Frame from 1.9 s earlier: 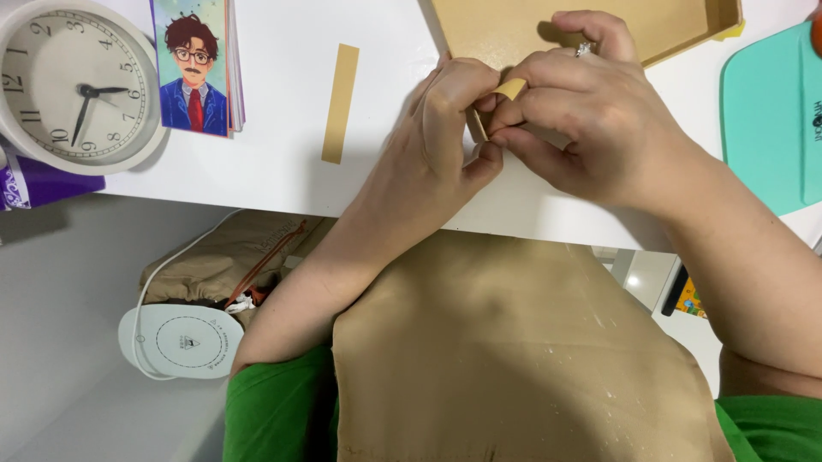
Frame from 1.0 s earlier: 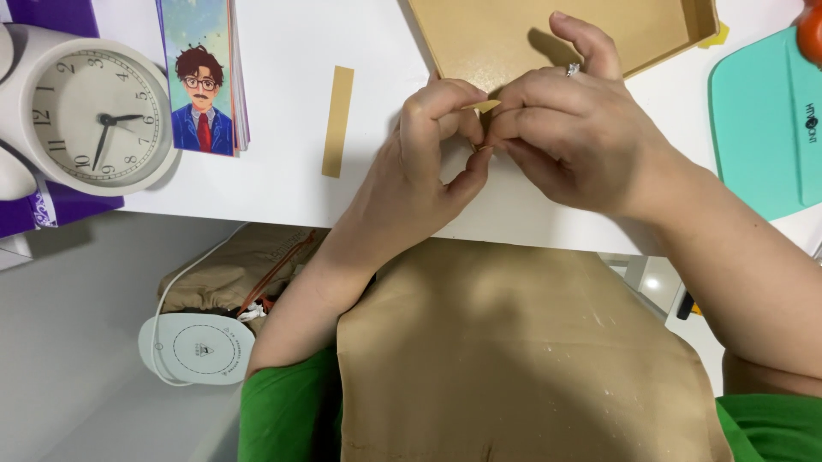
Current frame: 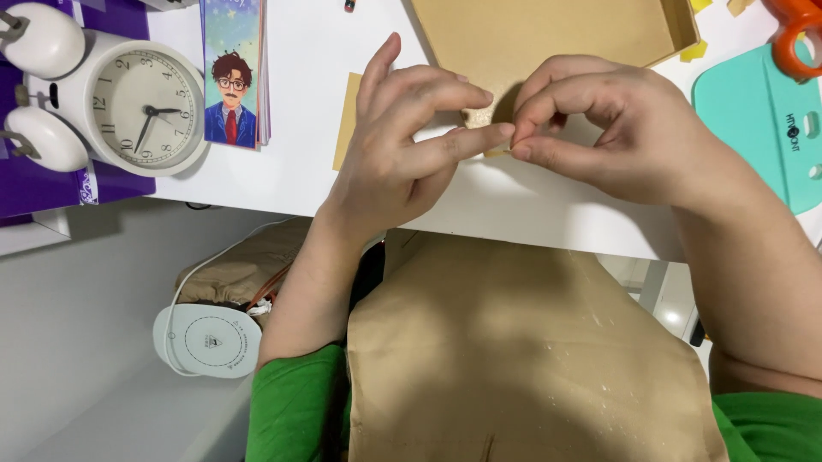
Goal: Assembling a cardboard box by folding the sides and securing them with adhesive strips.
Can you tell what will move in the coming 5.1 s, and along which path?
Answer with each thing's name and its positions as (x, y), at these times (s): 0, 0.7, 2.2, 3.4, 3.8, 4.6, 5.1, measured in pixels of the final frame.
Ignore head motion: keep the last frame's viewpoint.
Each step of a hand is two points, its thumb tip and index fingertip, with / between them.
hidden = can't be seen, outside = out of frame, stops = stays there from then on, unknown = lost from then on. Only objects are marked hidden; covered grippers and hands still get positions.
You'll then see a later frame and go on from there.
shallow cardboard box: (539, 38) (541, 0) (555, 12) (551, 32) (559, 37) (564, 48) (545, 38)
short piece of brown tape: (496, 149) outside (634, 83) (633, 99) (647, 90) hidden hidden
left hand: (454, 118)/(509, 133) (455, 109)/(457, 117) (489, 141)/(471, 136) (483, 160)/(481, 111) (465, 120)/(474, 148) (526, 193)/(507, 199) (486, 183)/(477, 200)
right hand: (516, 145)/(513, 145) outside (639, 106)/(639, 100) (645, 129)/(638, 119) (659, 130)/(648, 108) (700, 25)/(737, 35) (666, 47)/(688, 56)

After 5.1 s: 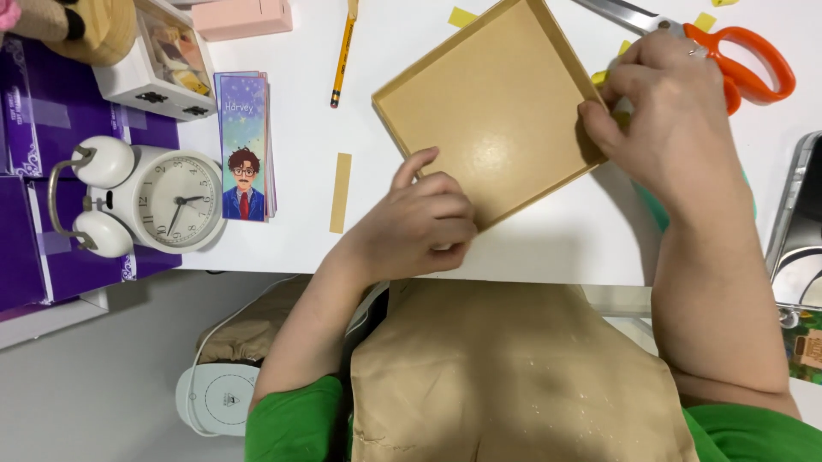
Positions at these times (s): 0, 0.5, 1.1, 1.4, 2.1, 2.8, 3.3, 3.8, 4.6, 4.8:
shallow cardboard box: (492, 110) (479, 109) (493, 113) (494, 111) (506, 106) (504, 104) (505, 102) (462, 90) (432, 102) (432, 102)
short piece of brown tape: hidden hidden hidden hidden hidden hidden hidden (614, 74) (512, 162) (515, 160)
left hand: (460, 230)/(452, 246) (427, 220)/(412, 233) (432, 217)/(421, 230) (440, 216)/(423, 225) (454, 221)/(447, 208) (456, 216)/(446, 210) (452, 212)/(448, 210) (483, 210)/(458, 211) (508, 182)/(498, 157) (509, 163)/(505, 162)
right hand: (595, 105)/(614, 111) (585, 130)/(598, 142) (596, 137)/(607, 149) (597, 134)/(611, 148) (607, 129)/(633, 136) (604, 124)/(631, 135) (604, 122)/(628, 128) (651, 58)/(628, 47) (522, 157)/(518, 143) (523, 162)/(520, 146)

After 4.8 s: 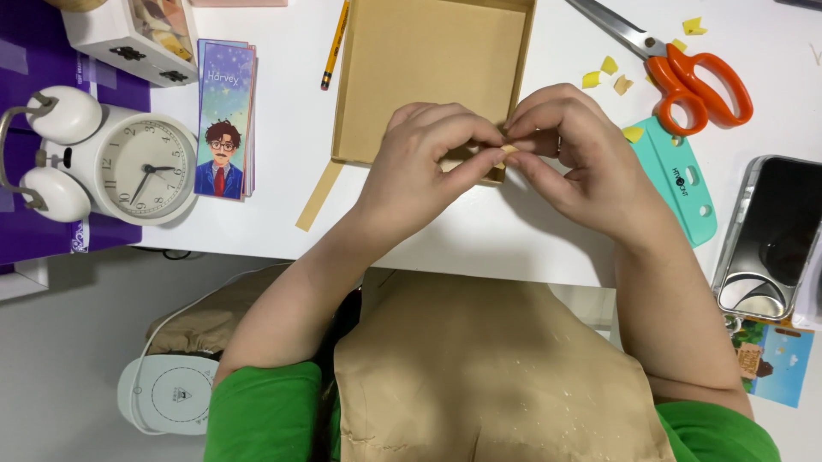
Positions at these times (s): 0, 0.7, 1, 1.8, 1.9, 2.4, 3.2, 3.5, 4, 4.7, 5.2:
shallow cardboard box: (433, 81) (433, 81) (433, 81) (432, 99) (433, 99) (432, 102) (435, 102) (438, 105) stops
short piece of brown tape: (507, 150) (504, 141) (502, 141) (497, 177) (498, 176) (497, 176) (500, 175) (500, 186) (499, 182) stops
left hand: (502, 153)/(498, 152) (498, 133)/(480, 129) (497, 135)/(478, 126) (487, 176)/(480, 174) (488, 176)/(480, 174) (499, 182)/(478, 176) (492, 173)/(479, 175) (492, 185)/(483, 176) (500, 190)/(485, 182) (495, 176)/(486, 186) (497, 174)/(486, 184)
right hand: (515, 153)/(514, 135) (512, 160)/(512, 137) (514, 137)/(515, 139) (511, 174)/(514, 171) (507, 174)/(513, 173) (502, 168)/(511, 172) (509, 170)/(514, 169) (506, 183)/(509, 181) (504, 175)/(511, 179) stops

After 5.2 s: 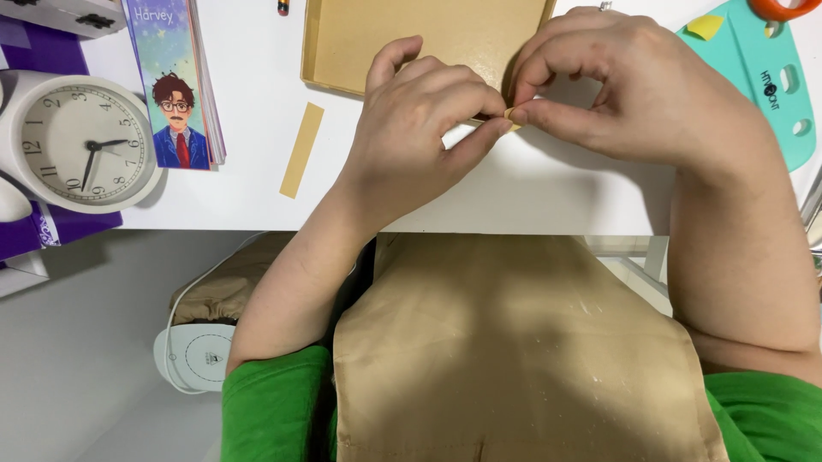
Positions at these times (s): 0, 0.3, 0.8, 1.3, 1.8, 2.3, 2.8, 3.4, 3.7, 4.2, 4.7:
shallow cardboard box: (428, 28) (427, 30) (428, 25) (434, 18) (457, 7) (475, 2) (512, 7) (512, 16) outside outside outside
short piece of brown tape: (512, 117) (512, 117) (512, 117) (509, 124) (511, 142) hidden hidden outside outside outside outside
left hand: (508, 116)/(496, 128) (509, 114)/(496, 130) (503, 113)/(495, 120) (503, 122)/(485, 118) (493, 120)/(485, 124) (481, 123)/(476, 143) (494, 146)/(487, 153) (498, 125)/(503, 134) (510, 104)/(539, 100) (506, 161)/(467, 51) (457, 137)/(392, 28)
right hand: (523, 107)/(523, 113) (516, 112)/(524, 112) (516, 122)/(523, 110) (525, 111)/(517, 115) (519, 130)/(529, 135) (547, 99)/(552, 88) (664, 13)/outside (664, 43)/outside outside outside outside

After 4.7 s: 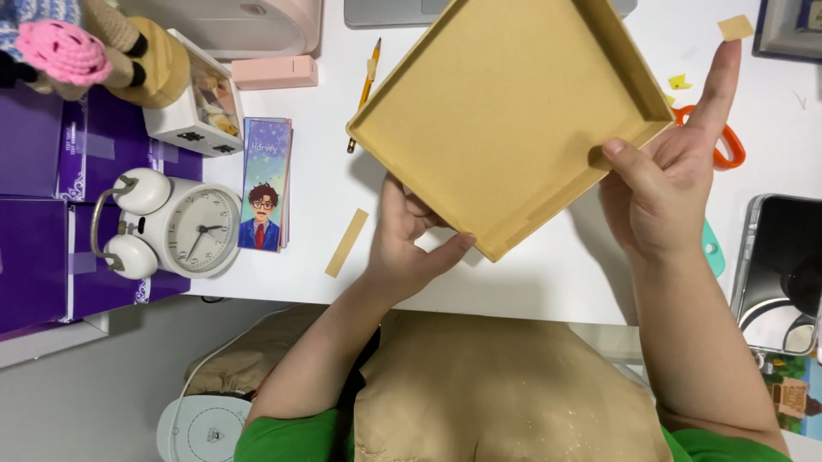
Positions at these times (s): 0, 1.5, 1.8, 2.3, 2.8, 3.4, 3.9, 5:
shallow cardboard box: (511, 109) (536, 112) (521, 114) (519, 117) (502, 125) (493, 133) (523, 111) (545, 104)
short piece of brown tape: (735, 27) hidden hidden (707, 28) (671, 38) (647, 40) (696, 31) hidden
left hand: (471, 239)/(430, 171) (414, 207)/(419, 170) (418, 210)/(401, 150) (421, 216)/(403, 151) (432, 233)/(391, 149) (426, 232)/(387, 148) (344, 173)/(354, 133) (434, 201)/(432, 176)
right hand: (602, 137)/(732, 43) (591, 153)/(664, 60) (585, 152)/(676, 46) (590, 147)/(700, 53) (586, 147)/(677, 62) (580, 148)/(654, 62) (603, 138)/(703, 53) (656, 152)/(672, 145)

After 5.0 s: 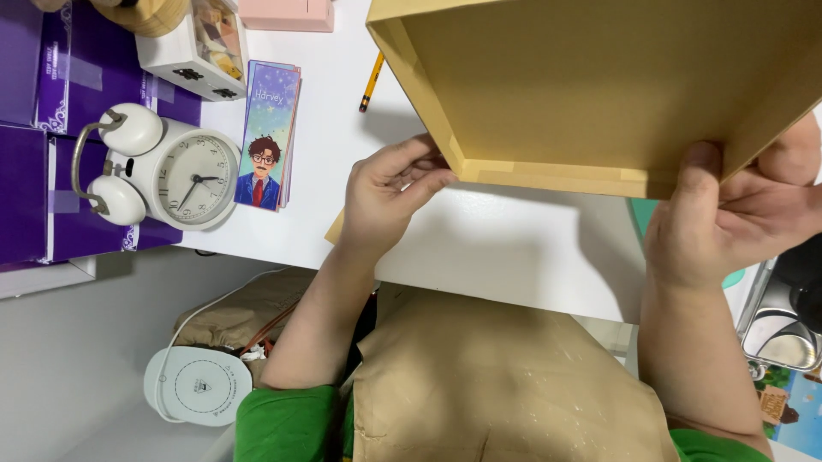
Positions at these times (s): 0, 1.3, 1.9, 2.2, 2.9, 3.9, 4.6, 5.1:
shallow cardboard box: (591, 77) (584, 73) (584, 65) (568, 64) (508, 249) (494, 260) (529, 282) (545, 289)
short piece of brown tape: hidden hidden (747, 25) (728, 29) (632, 105) (516, 93) (578, 17) (590, 41)
left hand: (451, 175)/(452, 146) (440, 205)/(428, 131) (454, 210)/(430, 136) (442, 198)/(424, 138) (422, 175)/(449, 153) (453, 222)/(458, 139) (526, 231)/(529, 161) (537, 234)/(546, 185)
right hand: (707, 144)/(728, 139) (663, 144)/(767, 46) (629, 140)/(747, 53) (609, 142)/(725, 56) (625, 134)/(654, 113) (494, 207)/(531, 113) (562, 197)/(610, 40) (581, 202)/(626, 57)

